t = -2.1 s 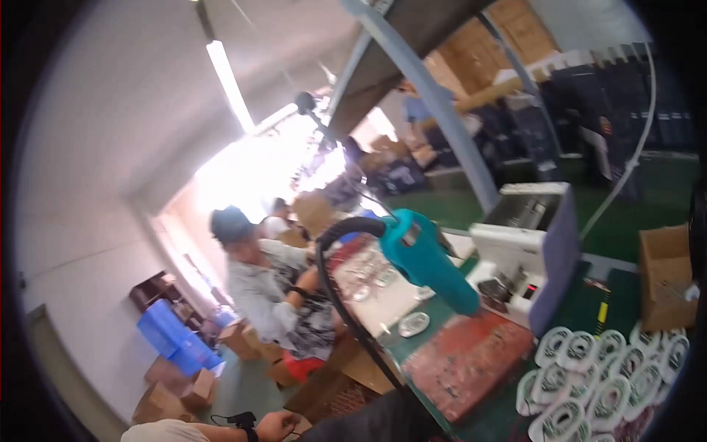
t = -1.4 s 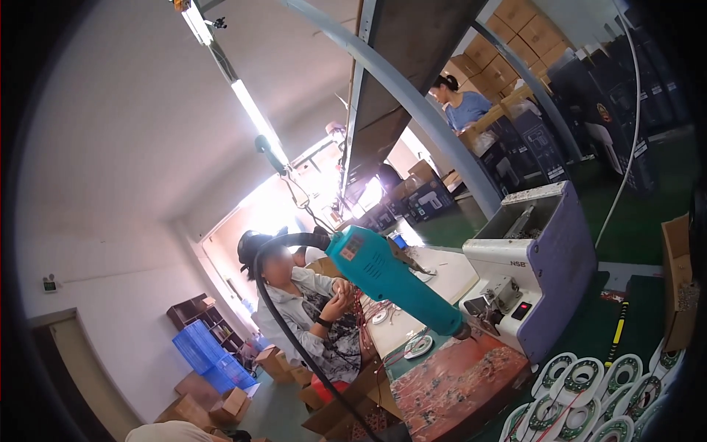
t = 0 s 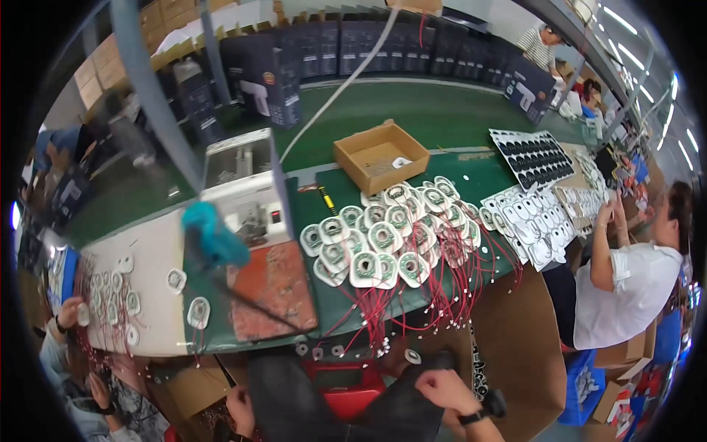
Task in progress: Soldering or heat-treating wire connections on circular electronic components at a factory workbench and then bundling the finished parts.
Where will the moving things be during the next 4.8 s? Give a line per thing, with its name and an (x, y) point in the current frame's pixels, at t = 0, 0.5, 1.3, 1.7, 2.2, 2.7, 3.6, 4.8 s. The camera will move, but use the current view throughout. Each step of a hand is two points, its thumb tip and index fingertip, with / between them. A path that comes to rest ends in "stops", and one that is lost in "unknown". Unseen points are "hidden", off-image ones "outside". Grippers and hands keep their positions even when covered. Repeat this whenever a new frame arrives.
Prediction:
teal electric screwdriver: (215, 235) (215, 235) (215, 235) (215, 235) (215, 235) (226, 203) (214, 187) (208, 248)
white round wired component: (412, 356) (360, 400) (395, 178) hidden hidden hidden hidden hidden
white round wired component: (199, 313) (199, 313) (191, 310) (196, 310) (221, 318) (257, 312) (263, 310) (263, 309)
left hand: (245, 394)/(245, 390) (313, 406)/(313, 399) (209, 332)/(205, 320) (218, 337)/(214, 324) (234, 338)/(230, 327) (277, 332)/(265, 318) (281, 331)/(274, 321) (284, 332)/(275, 320)
right hand: (418, 383)/(416, 381) (532, 297)/(515, 295) (414, 116)/(410, 111) (445, 183)/(442, 179) (375, 275)/(385, 258) (240, 217)/(254, 178) (235, 188)/(242, 178) (241, 253)/(248, 242)

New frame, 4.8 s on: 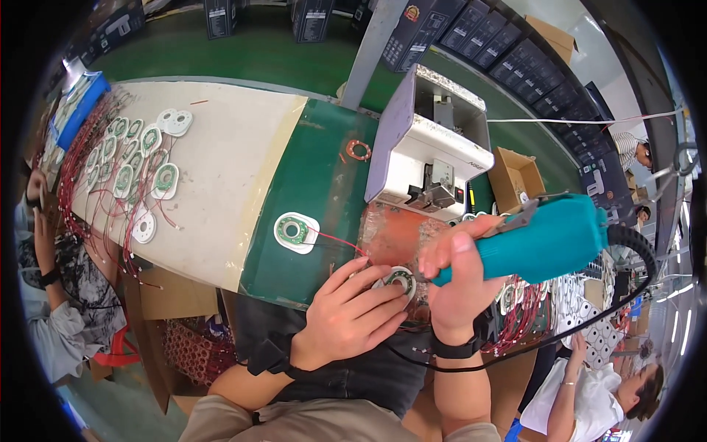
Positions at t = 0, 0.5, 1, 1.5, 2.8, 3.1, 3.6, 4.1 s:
teal electric screwdriver: (525, 245) (577, 203) (557, 180) (556, 223) (529, 214) (516, 241) stops
white round wired component: (398, 284) (391, 294) (391, 294) (391, 294) (391, 294) (442, 303) (512, 312) hidden
white round wired component: (296, 232) (296, 232) (280, 235) (378, 257) (395, 293) (429, 313) (535, 304) hidden
white round wired component: (165, 180) (165, 180) (165, 180) (165, 180) (165, 180) (165, 180) (178, 183) (191, 185)
left hand: (398, 314)/(403, 301) (296, 255)/(293, 227) (263, 239)/(260, 225) (383, 248)/(390, 227) (358, 272)/(361, 260) (375, 298)/(377, 263) (363, 312)/(348, 270) (209, 213)/(203, 190)
right hand: (461, 232)/(468, 224) (528, 167)/(529, 156) (496, 149)/(496, 141) (482, 185)/(483, 174) (420, 216)/(467, 189) (391, 286)/(410, 273) (514, 301)/(515, 280) (502, 245)/(502, 229)

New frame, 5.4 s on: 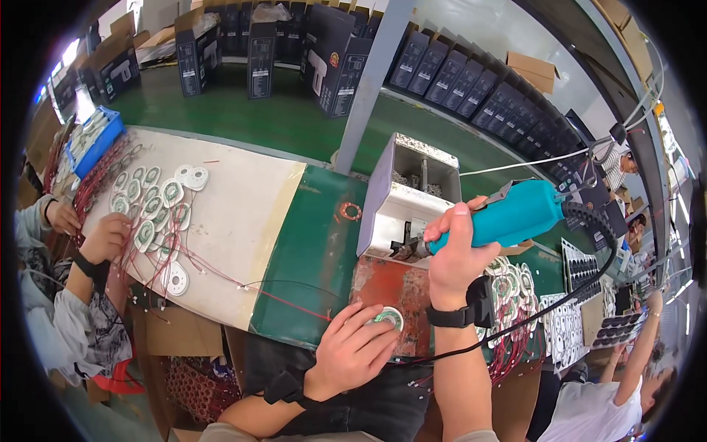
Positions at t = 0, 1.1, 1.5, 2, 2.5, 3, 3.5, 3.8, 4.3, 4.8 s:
teal electric screwdriver: (499, 219) (484, 297) (529, 267) (514, 225) (496, 253) (467, 252) (468, 268) (493, 279) (519, 276) (518, 229)
white round wired component: (171, 192) (171, 192) (198, 186) (231, 179) (367, 294) stops
white round wired component: (176, 280) (176, 280) (176, 280) (176, 280) (176, 280) (176, 280) (176, 280) (220, 289) (305, 300) (382, 303)
left hand: (390, 341)/(395, 334) (396, 347)/(401, 334) (221, 187)/(214, 161) (219, 193)/(230, 168) (361, 278)/(372, 270) (365, 282)/(375, 273) (366, 284)/(377, 267) (265, 326)/(274, 301) (230, 305)/(234, 287) (389, 311)/(389, 290)
right hand: (460, 205)/(465, 196) (456, 288)/(468, 256) (490, 247)/(494, 228) (467, 206)/(471, 198) (447, 235)/(454, 223) (429, 244)/(434, 229) (432, 249)/(440, 227) (472, 253)/(474, 235) (486, 253)/(489, 239) (471, 206)/(474, 197)

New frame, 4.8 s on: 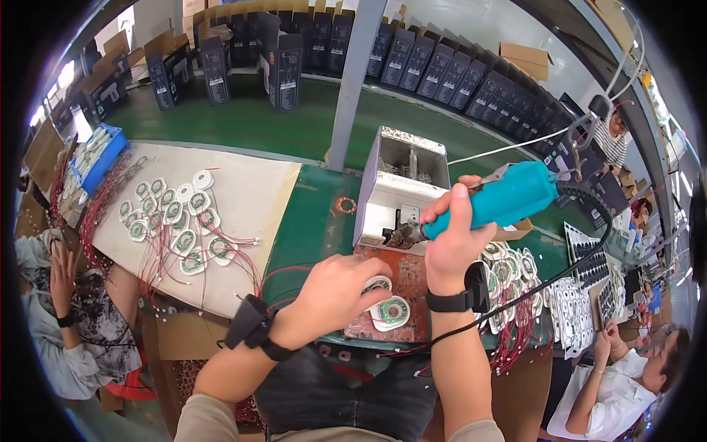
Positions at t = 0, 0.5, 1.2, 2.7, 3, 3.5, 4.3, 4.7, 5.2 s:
teal electric screwdriver: (497, 201) (490, 196) (492, 230) (516, 254) (520, 235) (489, 196) (485, 276) (478, 286) (537, 288)
white round wired component: (376, 287) (380, 288) (381, 286) (405, 287) stops
white round wired component: (199, 202) (199, 202) (199, 202) (199, 202) (202, 199) (369, 291) (374, 326) (374, 325) (382, 263)
left hand: (386, 298)/(385, 278) (382, 310)/(387, 292) (380, 310)/(389, 292) (379, 289)/(380, 260) (213, 208)/(201, 204) (357, 318)/(369, 294) (366, 349)/(381, 334) (368, 348)/(379, 333) (340, 283)/(336, 257)
right hand: (457, 188)/(460, 180) (452, 184)/(454, 174) (448, 218)/(451, 207) (499, 233)/(499, 219) (488, 215)/(486, 203) (451, 183)/(453, 174) (430, 274)/(437, 254) (417, 287)/(425, 272) (526, 270)/(519, 251)

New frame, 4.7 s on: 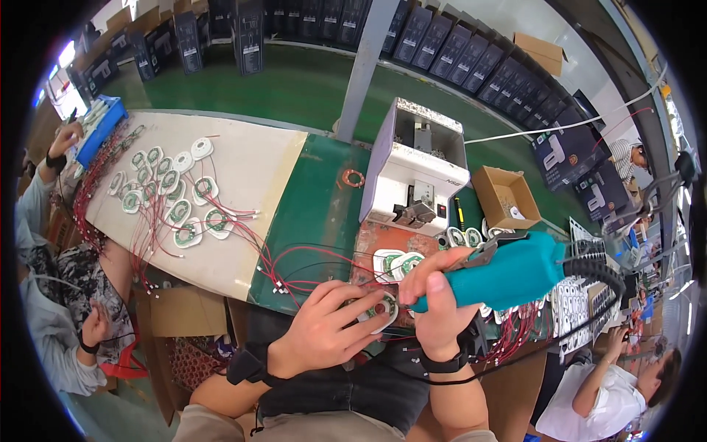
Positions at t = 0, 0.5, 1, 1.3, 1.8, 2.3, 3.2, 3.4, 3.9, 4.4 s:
teal electric screwdriver: (495, 275) (551, 283) (532, 274) (529, 272) (520, 264) (519, 190) (513, 256) (511, 289) (495, 290) (549, 298)
white round wired component: (379, 309) (391, 243) stops
white round wired component: (219, 223) (219, 223) (220, 228) (241, 253) (246, 259) stops
white round wired component: (188, 233) (188, 233) (188, 233) (188, 233) (199, 238) (187, 232) (376, 320) (378, 317) (377, 312) (396, 303)
left hand: (370, 333)/(383, 318) (346, 262)/(343, 234) (227, 241)/(219, 202) (237, 245)/(241, 221) (202, 248)/(184, 230) (178, 243)/(171, 229) (383, 341)/(381, 318) (383, 338)/(380, 317) (383, 334)/(379, 314) (398, 322)/(403, 297)
right hand: (432, 272)/(439, 256) (542, 263)/(535, 243) (509, 256)/(512, 226) (504, 254)/(505, 230) (496, 247)/(497, 229) (482, 170)/(484, 163) (457, 244)/(465, 225) (451, 282)/(462, 256) (427, 283)/(437, 263) (533, 281)/(529, 257)

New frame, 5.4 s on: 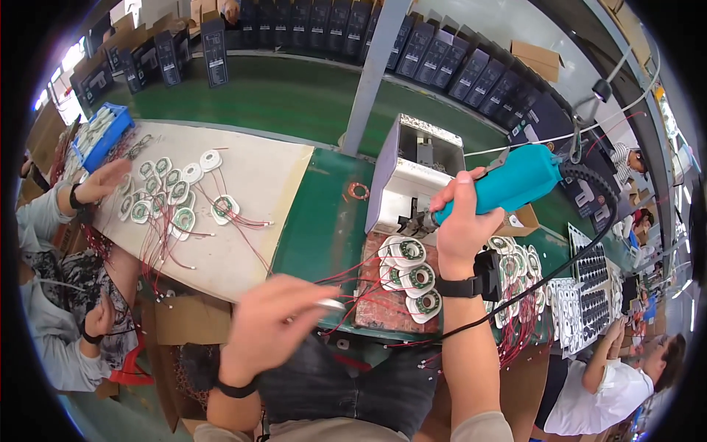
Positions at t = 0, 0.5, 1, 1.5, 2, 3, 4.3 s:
teal electric screwdriver: (503, 186) (519, 286) (496, 289) (540, 305) (533, 266) (501, 183) (508, 209)
white round wired component: (329, 304) (384, 316) (385, 316) (402, 299) (408, 249) stops
white round wired component: (224, 209) (224, 209) (224, 209) (224, 209) (221, 213) (237, 282) (385, 309)
left hand: (316, 310)/(324, 287) (387, 335)/(387, 318) (384, 339)/(385, 321) (397, 322)/(399, 305) (237, 217)/(217, 196) (244, 285)/(235, 270) (381, 333)/(392, 321)
right hand: (464, 174)/(465, 170) (475, 274)/(480, 250) (440, 285)/(449, 265) (517, 293)/(512, 267) (517, 250)/(513, 230) (463, 170)/(462, 170) (464, 199)/(467, 189)

